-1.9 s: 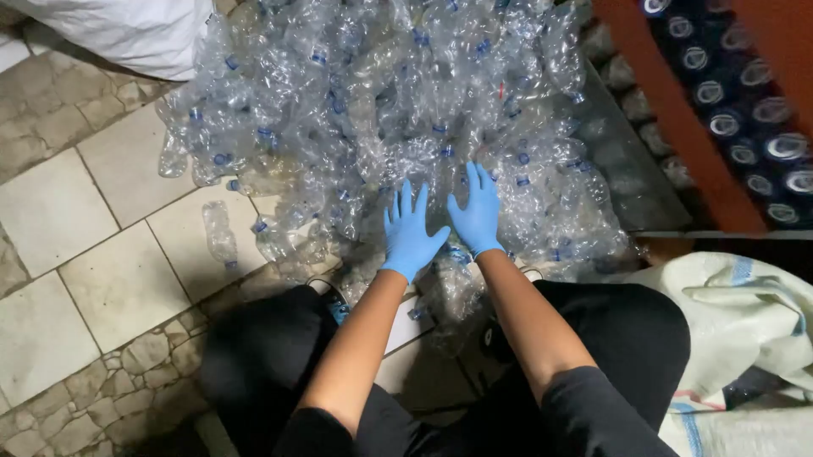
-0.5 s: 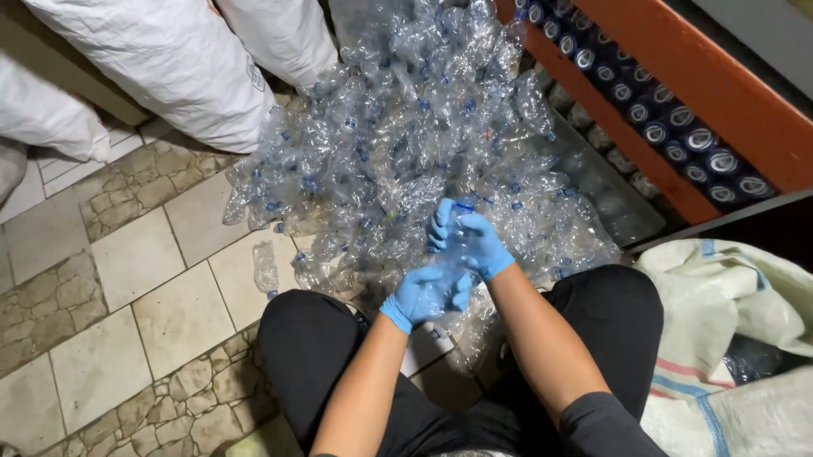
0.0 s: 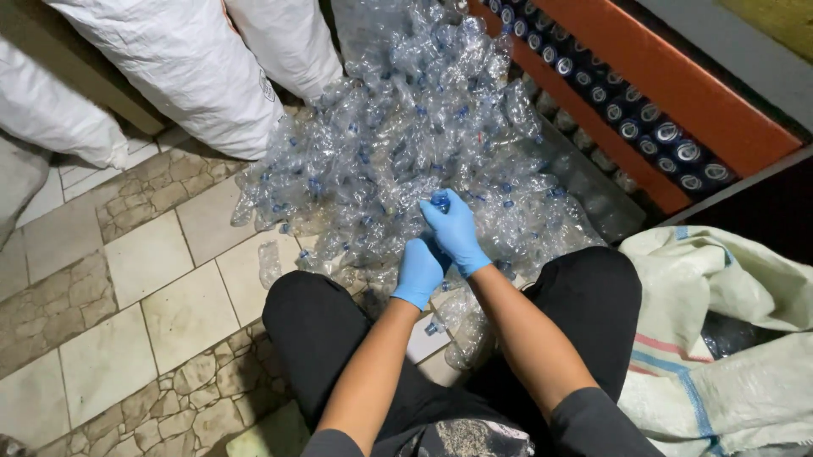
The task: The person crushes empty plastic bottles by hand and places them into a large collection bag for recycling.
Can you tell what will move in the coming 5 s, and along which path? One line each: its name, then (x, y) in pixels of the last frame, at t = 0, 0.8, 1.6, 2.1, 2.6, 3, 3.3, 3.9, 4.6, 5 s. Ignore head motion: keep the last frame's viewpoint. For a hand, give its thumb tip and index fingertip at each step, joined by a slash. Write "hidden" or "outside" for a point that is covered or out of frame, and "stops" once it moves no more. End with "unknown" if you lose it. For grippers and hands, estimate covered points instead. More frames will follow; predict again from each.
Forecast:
clear plastic bottle with blue neck ring: (437, 239) (444, 261) (441, 260) (445, 276) (441, 256) (438, 253) (439, 251) (468, 252) (737, 264) (790, 305)
left hand: (453, 255)/(452, 254) (454, 276)/(456, 281) (456, 269)/(454, 276) (429, 273)/(459, 290) (456, 272)/(445, 253) (464, 268)/(452, 248) (466, 270)/(454, 248) (475, 273)/(461, 244) (463, 274)/(463, 257) (458, 273)/(457, 263)
right hand: (417, 205)/(428, 200) (432, 214)/(431, 203) (430, 226)/(431, 226) (443, 215)/(441, 239) (434, 211)/(438, 230) (435, 211)/(433, 234) (435, 209)/(433, 234) (465, 213)/(466, 231) (812, 251)/(785, 246) outside

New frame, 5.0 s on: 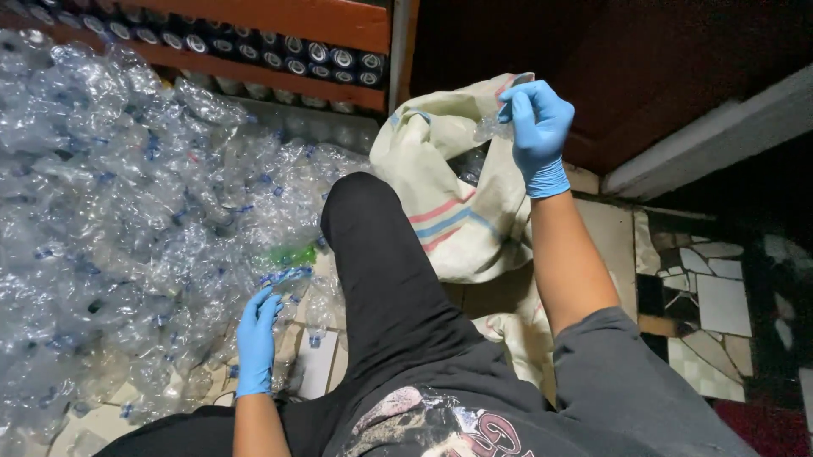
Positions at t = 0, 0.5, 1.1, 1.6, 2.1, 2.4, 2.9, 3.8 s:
clear plastic bottle with blue neck ring: (493, 124) (458, 183) stops
clear plastic bottle with blue neck ring: hidden hidden hidden (315, 208) (315, 208) (315, 208) (291, 238) (265, 329)
left hand: (273, 302)/(270, 290) (272, 308)/(273, 295) (273, 311)/(274, 298) (278, 316)/(278, 300) (262, 315)/(263, 305) (267, 313)/(268, 303) (280, 311)/(280, 302) (238, 332)/(247, 300)
right hand: (517, 97)/(503, 100) (511, 105)/(507, 86) (473, 102)/(466, 81) (254, 160)/(234, 147) (317, 220)/(300, 201) (321, 218)/(308, 206) (294, 236)/(294, 228) (233, 287)/(218, 263)

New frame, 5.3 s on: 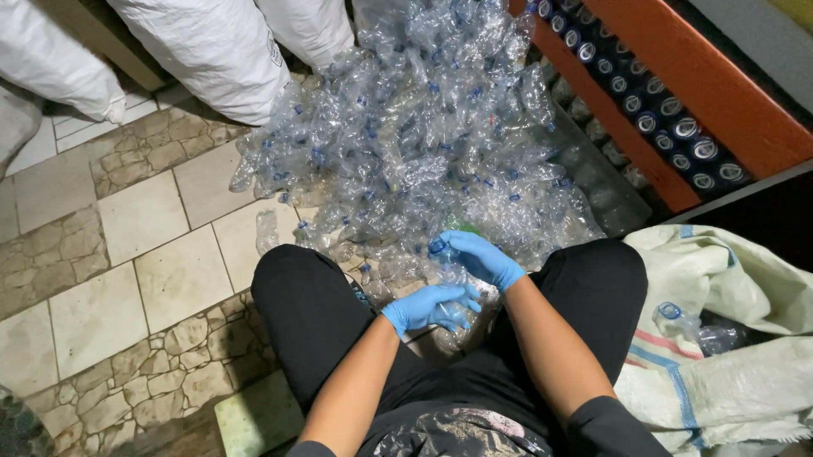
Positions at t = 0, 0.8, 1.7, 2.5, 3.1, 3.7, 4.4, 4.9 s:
clear plastic bottle with blue neck ring: (448, 287) (453, 285) (441, 271) (435, 275) (444, 271) (436, 268) (451, 289) (447, 275)
left hand: (461, 290)/(472, 295) (453, 280)/(473, 290) (456, 283)/(448, 268) (447, 288)/(448, 280) (459, 300)/(458, 275) (458, 293)/(456, 281) (462, 300)/(459, 299) (462, 293)/(456, 286)
right hand: (451, 237)/(436, 242) (446, 237)/(439, 235) (434, 242)/(434, 240) (428, 253)/(427, 241) (433, 249)/(432, 240) (415, 255)/(426, 240) (438, 249)/(441, 254) (429, 247)/(437, 254)

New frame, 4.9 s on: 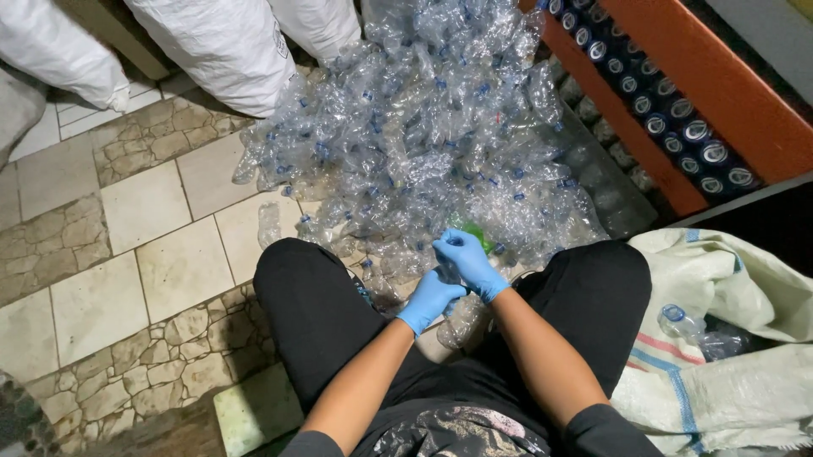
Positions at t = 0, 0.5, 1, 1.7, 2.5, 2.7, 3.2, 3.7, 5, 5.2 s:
clear plastic bottle with blue neck ring: (450, 274) (447, 276) (444, 299) (451, 276) (441, 267) (440, 268) (439, 265) (433, 263) (432, 274) (445, 253)
left hand: (464, 292)/(459, 285) (458, 292)/(458, 285) (450, 294)/(462, 309) (462, 286)/(463, 280) (461, 278)/(454, 276) (456, 276)/(455, 270) (458, 274)/(438, 250) (438, 270)/(432, 259) (432, 260)/(445, 269) (426, 253)/(436, 254)
right hand: (433, 245)/(440, 252) (431, 248)/(439, 253) (479, 259)/(432, 246) (440, 242)/(439, 245) (433, 241)/(434, 244) (437, 246)/(427, 229) (432, 244)/(429, 240) (424, 242)/(430, 241) (437, 246)/(436, 237) (457, 229)/(455, 220)

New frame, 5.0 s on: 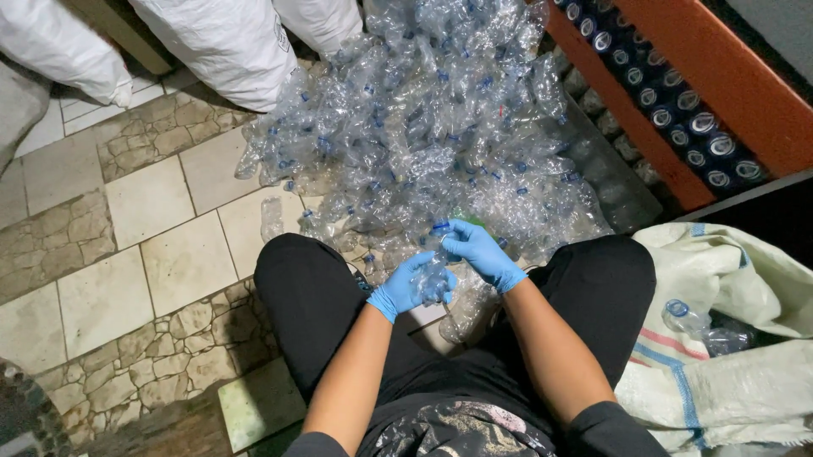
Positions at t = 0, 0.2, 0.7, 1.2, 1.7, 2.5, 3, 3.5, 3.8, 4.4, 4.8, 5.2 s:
clear plastic bottle with blue neck ring: (433, 268) (446, 246) (449, 245) (448, 249) (448, 245) (693, 255) (748, 328) stops
clear plastic bottle with blue neck ring: (427, 161) (427, 161) (427, 161) (427, 161) (427, 161) (427, 161) (427, 161) (427, 161) (427, 161) (427, 161) (421, 175) (407, 176)
left hand: (433, 254)/(446, 263) (427, 247)/(436, 248) (449, 258)/(444, 258) (461, 268)/(455, 257) (456, 262)/(448, 252) (641, 261)/(645, 260) (712, 319)/(703, 296) (634, 248)/(634, 231) (473, 174)/(470, 162) (386, 176)/(381, 175) (391, 181)/(386, 180) (380, 169)/(397, 188)
right hand: (437, 239)/(437, 230) (458, 222)/(456, 213) (457, 221)/(458, 210) (454, 227)/(458, 222) (452, 227)/(455, 219) (738, 257)/(763, 241) outside (757, 252)/(770, 234) (577, 158)/(581, 139) (429, 180)/(444, 156) (426, 185)/(435, 174) (419, 190)/(419, 173)

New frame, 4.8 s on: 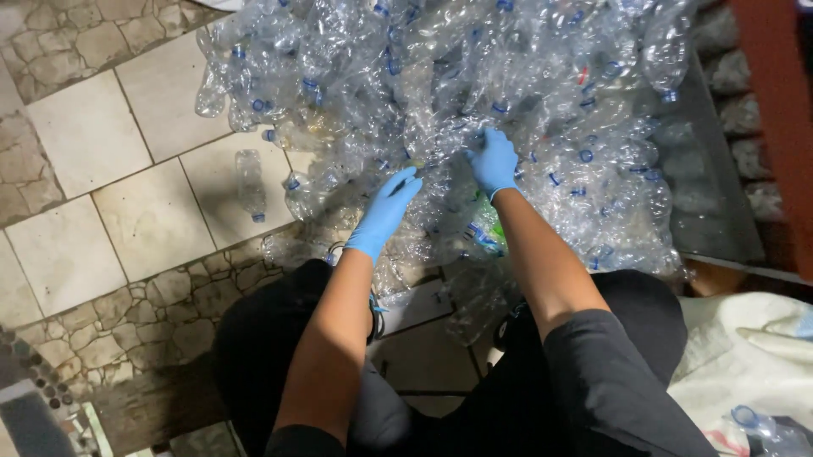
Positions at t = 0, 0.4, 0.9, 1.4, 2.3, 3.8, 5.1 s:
clear plastic bottle with blue neck ring: (460, 135) (445, 167) (453, 245) (501, 325) (478, 282) (502, 314) (510, 368)
left hand: (423, 183)/(415, 168) (408, 170)/(429, 180) (442, 260)/(485, 247) (477, 327)/(541, 341) (494, 319)/(498, 308) (503, 335)/(508, 310) (526, 378)/(524, 380)
right hand: (465, 155)/(479, 138) (459, 192)/(463, 171) (501, 316)/(510, 266) (562, 281)/(518, 272) (464, 249)/(478, 244) (524, 278)/(506, 291) (546, 306)/(516, 343)

